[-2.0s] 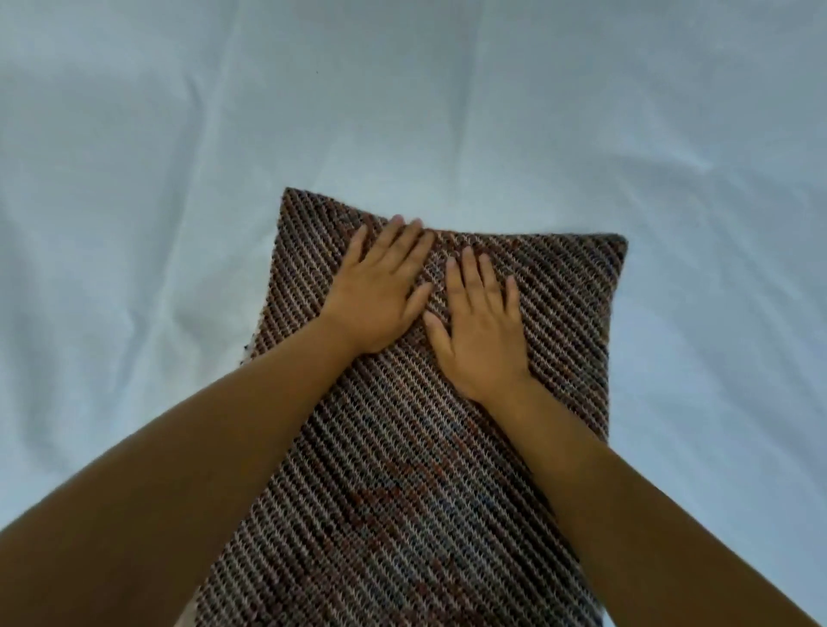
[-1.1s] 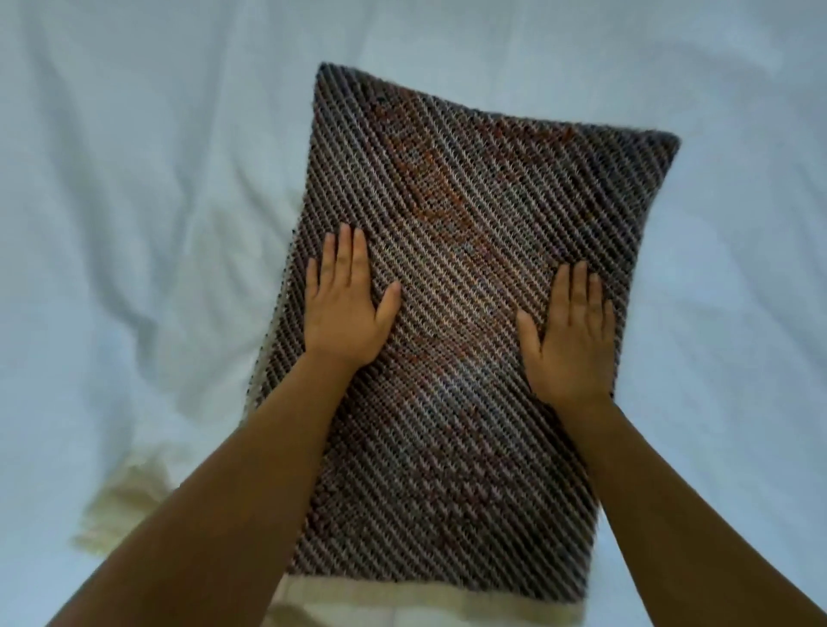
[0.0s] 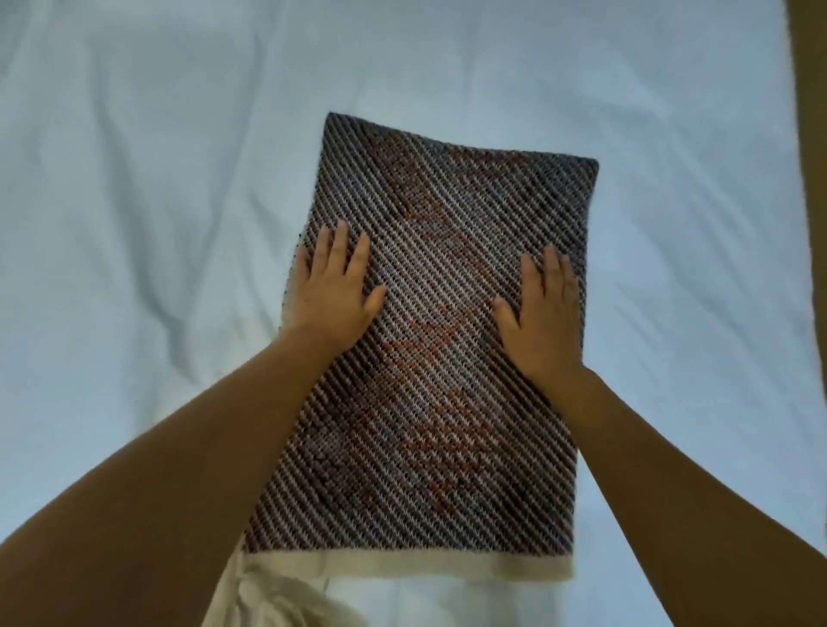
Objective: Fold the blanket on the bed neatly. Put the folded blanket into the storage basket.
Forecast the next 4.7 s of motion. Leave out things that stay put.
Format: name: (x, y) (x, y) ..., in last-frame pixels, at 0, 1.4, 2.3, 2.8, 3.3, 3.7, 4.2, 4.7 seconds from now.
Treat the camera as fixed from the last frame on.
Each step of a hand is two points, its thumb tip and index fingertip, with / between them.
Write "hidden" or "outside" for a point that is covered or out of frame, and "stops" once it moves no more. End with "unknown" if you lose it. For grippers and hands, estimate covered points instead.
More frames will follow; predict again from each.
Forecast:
brown woven blanket with tassels: (433, 343) (428, 372) (427, 435) (425, 447) (421, 434) (423, 432) (429, 425) (428, 435)
left hand: (382, 279)/(361, 226) (343, 242)/(356, 215) (324, 610)/(317, 535) (412, 422)/(397, 366) (361, 360)/(326, 312) (396, 423)/(359, 376) (349, 490)/(290, 437) (325, 461)/(296, 437)
right hand: (498, 293)/(528, 250) (543, 278)/(539, 260) (504, 596)/(524, 563) (424, 420)/(442, 366) (469, 387)/(484, 338) (436, 419)/(454, 363) (484, 492)/(500, 438) (535, 465)/(558, 443)

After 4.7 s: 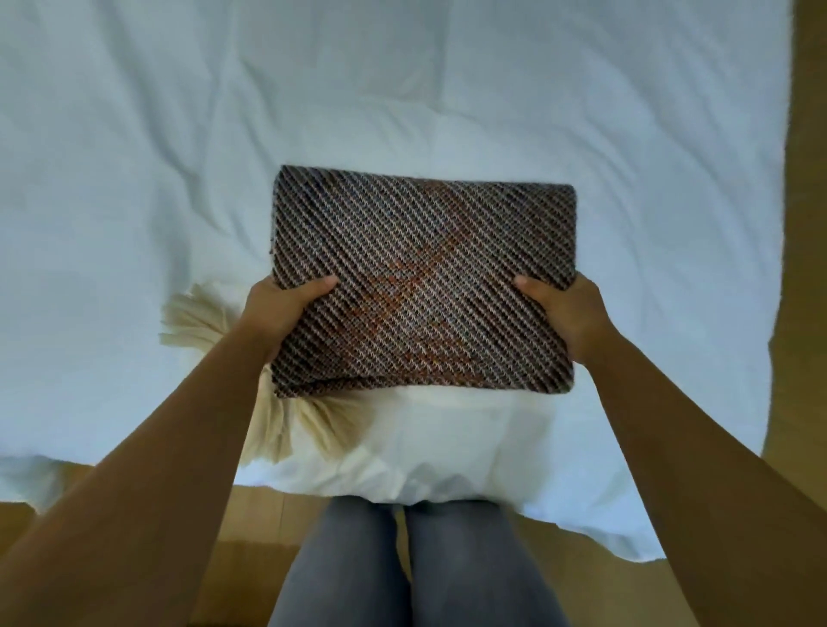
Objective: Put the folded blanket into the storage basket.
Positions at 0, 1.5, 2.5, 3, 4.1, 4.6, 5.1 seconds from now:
brown woven blanket with tassels: (424, 282) outside outside outside hidden hidden hidden
left hand: (335, 279)/(308, 276) outside outside outside unknown
right hand: (513, 275)/(536, 270) outside outside unknown

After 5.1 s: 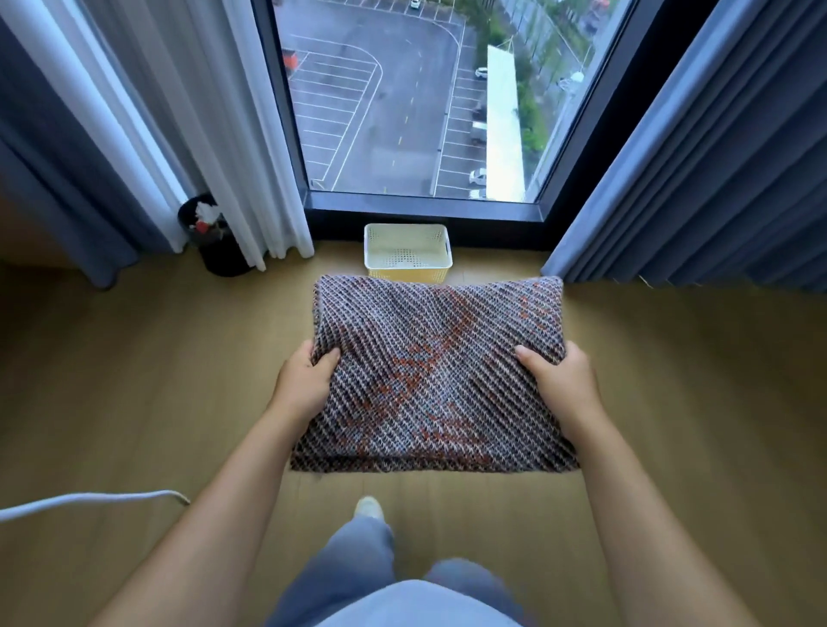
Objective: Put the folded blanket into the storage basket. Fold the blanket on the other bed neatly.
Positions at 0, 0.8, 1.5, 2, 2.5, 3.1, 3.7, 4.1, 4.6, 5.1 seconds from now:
brown woven blanket with tassels: (437, 375) (437, 181) (414, 228) (411, 251) (410, 262) (409, 243) (411, 253) (412, 257) (408, 238) (408, 238)
left hand: (335, 344)/(337, 340) (382, 160)/(383, 164) (376, 225)/(374, 226) (377, 248)/(377, 248) (384, 262)/(377, 265) (379, 275)/(372, 258) (389, 265)/(388, 266) (386, 275)/(384, 273) (410, 220)/(410, 223) (509, 172)/(513, 174)
right hand: (517, 343)/(530, 339) (482, 159)/(484, 157) (447, 228)/(446, 223) (441, 248)/(440, 247) (437, 257)/(440, 253) (387, 262)/(379, 262) (389, 273)/(389, 280) (387, 273)/(387, 279) (424, 221)/(426, 227) (517, 176)/(521, 182)

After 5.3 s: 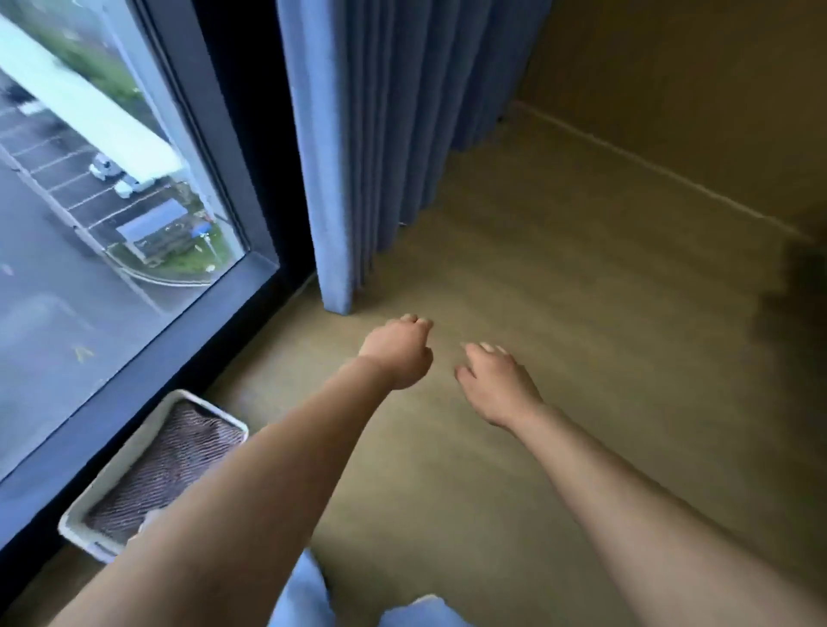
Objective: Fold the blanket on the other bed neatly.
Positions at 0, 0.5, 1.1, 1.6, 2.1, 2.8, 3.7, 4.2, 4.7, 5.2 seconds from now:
left hand: (425, 347)/(426, 324) outside outside outside outside outside outside outside outside outside
right hand: (458, 357)/(462, 346) outside outside outside outside outside outside outside outside outside

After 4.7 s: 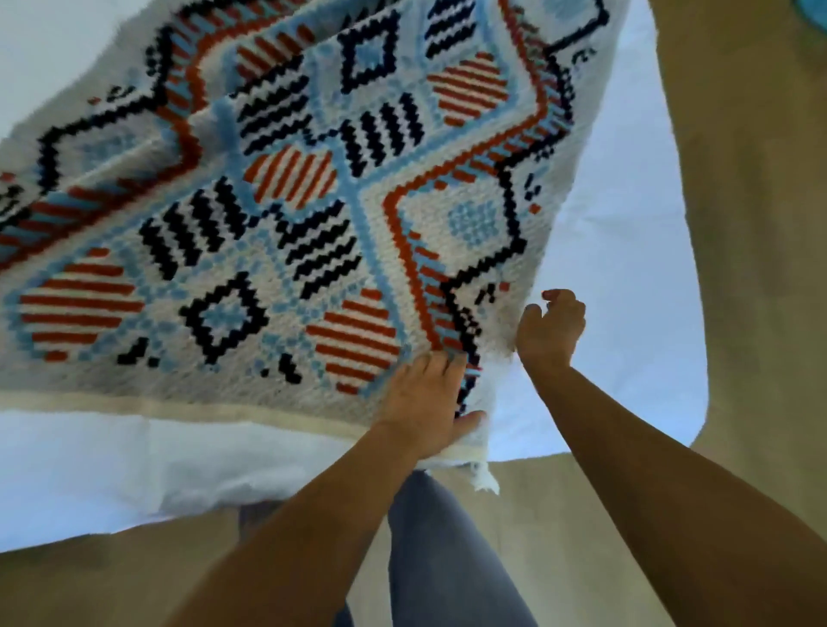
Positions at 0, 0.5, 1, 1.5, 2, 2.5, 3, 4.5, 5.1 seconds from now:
geometric patterned blanket with tassels: (310, 155) (298, 160) (315, 132) (325, 130) (366, 166) (362, 119) (414, 111) stops
left hand: (482, 407)/(460, 346) (479, 353)/(457, 334) (551, 270)/(543, 256) (578, 312)/(546, 283) (619, 386)/(622, 400) (655, 391)/(631, 402) (792, 138)/(756, 157) outside outside
right hand: (534, 305)/(538, 298) (493, 288)/(492, 296) (580, 188)/(566, 184) (552, 264)/(541, 271) (580, 351)/(592, 351) (671, 336)/(702, 338) outside outside outside

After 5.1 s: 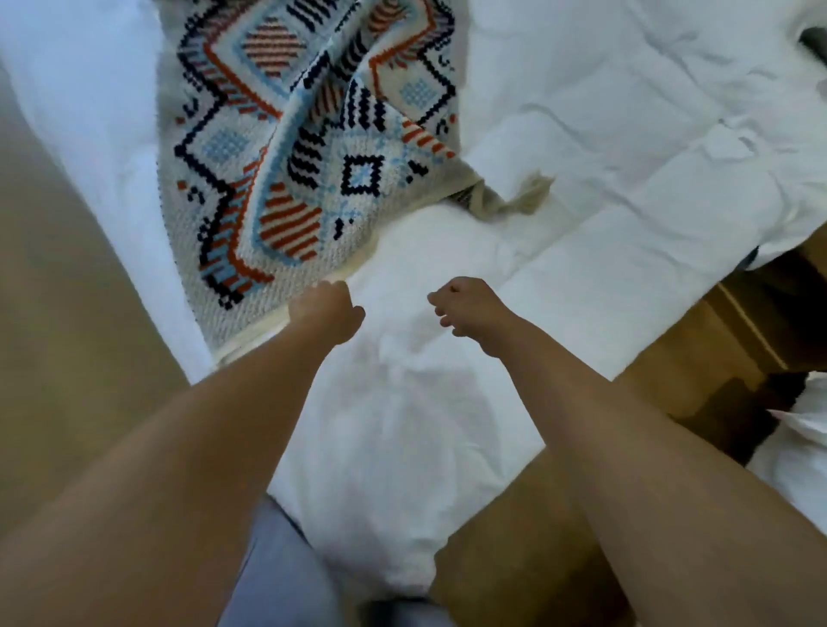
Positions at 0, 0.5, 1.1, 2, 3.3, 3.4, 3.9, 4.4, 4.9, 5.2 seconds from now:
geometric patterned blanket with tassels: (317, 103) (317, 103) (297, 122) (389, 114) (415, 128) (417, 131) (412, 128) (417, 108) (426, 115) (423, 110)
left hand: (356, 303)/(336, 296) (353, 316)/(337, 296) (378, 256)/(379, 255) (531, 277)/(522, 267) (645, 207)/(631, 198) (656, 207)/(644, 200) (615, 233)/(603, 215) (450, 337)/(412, 311) (412, 382)/(407, 380) (430, 384)/(420, 391)
right hand: (430, 291)/(437, 299) (464, 264)/(469, 255) (448, 201)/(437, 187) (598, 203)/(582, 198) (664, 159)/(669, 167) (675, 167)/(681, 175) (633, 204)/(627, 184) (536, 297)/(517, 288) (439, 359)/(431, 347) (429, 351)/(436, 346)

